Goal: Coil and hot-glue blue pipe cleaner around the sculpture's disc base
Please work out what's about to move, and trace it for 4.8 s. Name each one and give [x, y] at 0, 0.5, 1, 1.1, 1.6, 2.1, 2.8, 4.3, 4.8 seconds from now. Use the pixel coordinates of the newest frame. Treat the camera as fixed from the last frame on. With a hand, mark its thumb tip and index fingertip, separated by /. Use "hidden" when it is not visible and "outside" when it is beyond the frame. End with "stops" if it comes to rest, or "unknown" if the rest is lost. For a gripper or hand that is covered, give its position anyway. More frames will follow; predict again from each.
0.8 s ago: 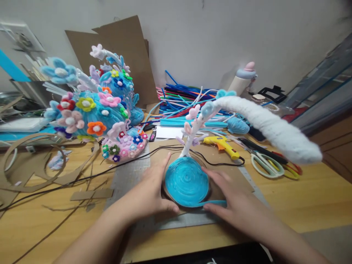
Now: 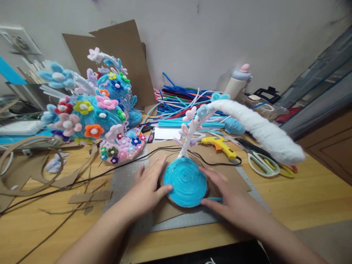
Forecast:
yellow hot glue gun: [220, 145] [220, 145] [220, 145] [220, 145] [220, 145] [220, 145] [220, 145] [261, 132] [262, 159]
blue pipe cleaner: [216, 199] [215, 199] [215, 198] [215, 197] [215, 198] [216, 198] [211, 196] [222, 228] [221, 227]
left hand: [168, 182]/[166, 157] [157, 193]/[167, 188] [160, 200]/[171, 196] [159, 199]/[172, 192] [159, 190]/[160, 192] [154, 184]/[153, 191] [173, 193]/[177, 190] [180, 195]/[178, 197] [179, 195]/[179, 197]
right hand: [203, 199]/[199, 169] [204, 198]/[198, 169] [204, 198]/[198, 169] [203, 199]/[197, 169] [203, 198]/[198, 169] [204, 199]/[198, 169] [200, 195]/[197, 166] [241, 143]/[241, 141] [247, 166]/[246, 164]

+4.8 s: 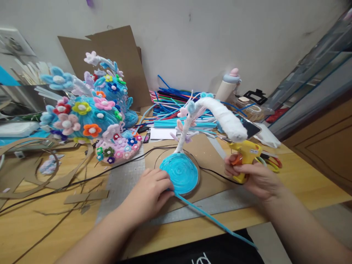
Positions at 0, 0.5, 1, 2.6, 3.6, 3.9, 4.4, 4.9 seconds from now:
yellow hot glue gun: [245, 153] [217, 198] [210, 200] [224, 190] [223, 173] [222, 169] [212, 159] [218, 165]
right hand: [235, 161]/[234, 160] [211, 213]/[217, 205] [201, 210]/[214, 205] [216, 198]/[231, 197] unknown

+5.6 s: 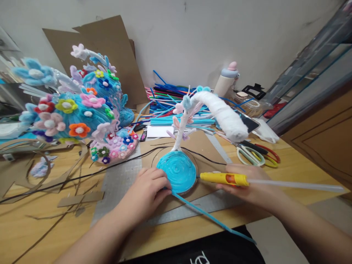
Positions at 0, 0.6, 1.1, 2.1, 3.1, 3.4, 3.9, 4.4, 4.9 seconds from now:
yellow hot glue gun: [224, 178] [223, 192] [217, 198] hidden [211, 146] stops
blue pipe cleaner: [210, 217] [210, 217] [209, 217] [210, 217] [210, 217] [209, 216] [209, 217] [210, 217] [203, 199]
right hand: [216, 184]/[231, 185] [214, 200]/[232, 196] [208, 209]/[221, 200] unknown

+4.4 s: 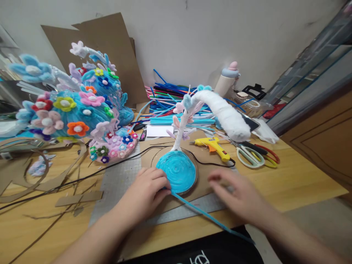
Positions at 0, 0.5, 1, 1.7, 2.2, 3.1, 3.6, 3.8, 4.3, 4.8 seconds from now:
white arched sculpture with blue disc base: [177, 171] [177, 171] [177, 171] [176, 171] [176, 171] [174, 178] stops
blue pipe cleaner: [210, 217] [203, 199] [202, 189] [200, 185] [204, 173] [202, 194] [192, 200] [192, 198] [193, 192] [202, 181]
left hand: [170, 190]/[171, 192] [170, 190]/[170, 192] [172, 190]/[173, 195] [179, 192]/[180, 194] [176, 189]/[176, 186] [156, 175]/[161, 157] [172, 199]/[170, 198] [172, 200]/[170, 198] [174, 198]/[172, 199] [167, 203]/[157, 158]
right hand: [215, 179]/[210, 173] [211, 199]/[206, 203] [209, 186]/[207, 189] [206, 180]/[206, 183] [202, 173]/[199, 164] [197, 196]/[195, 179] [201, 199]/[200, 203] [201, 195]/[199, 200] [198, 189]/[197, 191] [196, 184]/[196, 172]

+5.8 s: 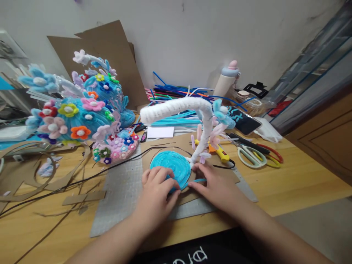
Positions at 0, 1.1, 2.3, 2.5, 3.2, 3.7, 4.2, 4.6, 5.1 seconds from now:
left hand: [177, 189]/[179, 190] [172, 190]/[174, 189] [63, 188]/[64, 215] [72, 189]/[82, 205] [152, 188]/[155, 187] [158, 184]/[159, 191] [129, 174]/[130, 173] [182, 191]/[182, 191] [182, 187]/[181, 190]

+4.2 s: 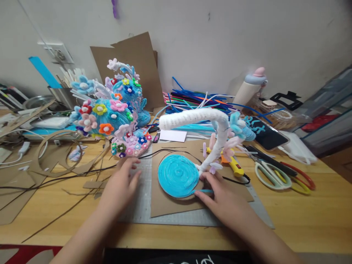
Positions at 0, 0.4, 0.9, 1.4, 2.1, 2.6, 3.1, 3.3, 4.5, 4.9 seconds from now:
yellow hot glue gun: [234, 165] [234, 165] [234, 165] [234, 165] [232, 160] [281, 160] [229, 191] [226, 194] [227, 187] [229, 184]
blue pipe cleaner: [206, 191] [204, 191] [206, 189] [200, 196] [228, 226] stops
left hand: [140, 170]/[141, 169] [188, 196]/[188, 196] [188, 192]/[186, 195] [186, 191]/[185, 197] [186, 192]/[184, 196] [186, 192]/[184, 196] [182, 192]/[184, 197] stops
right hand: [199, 190]/[200, 181] [199, 190]/[200, 180] [201, 188]/[201, 180] [209, 199]/[206, 202] [228, 164]/[232, 163] [261, 166]/[255, 164] [229, 200]/[226, 191] [219, 198]/[224, 196] [221, 189]/[222, 189] [221, 185]/[224, 185]

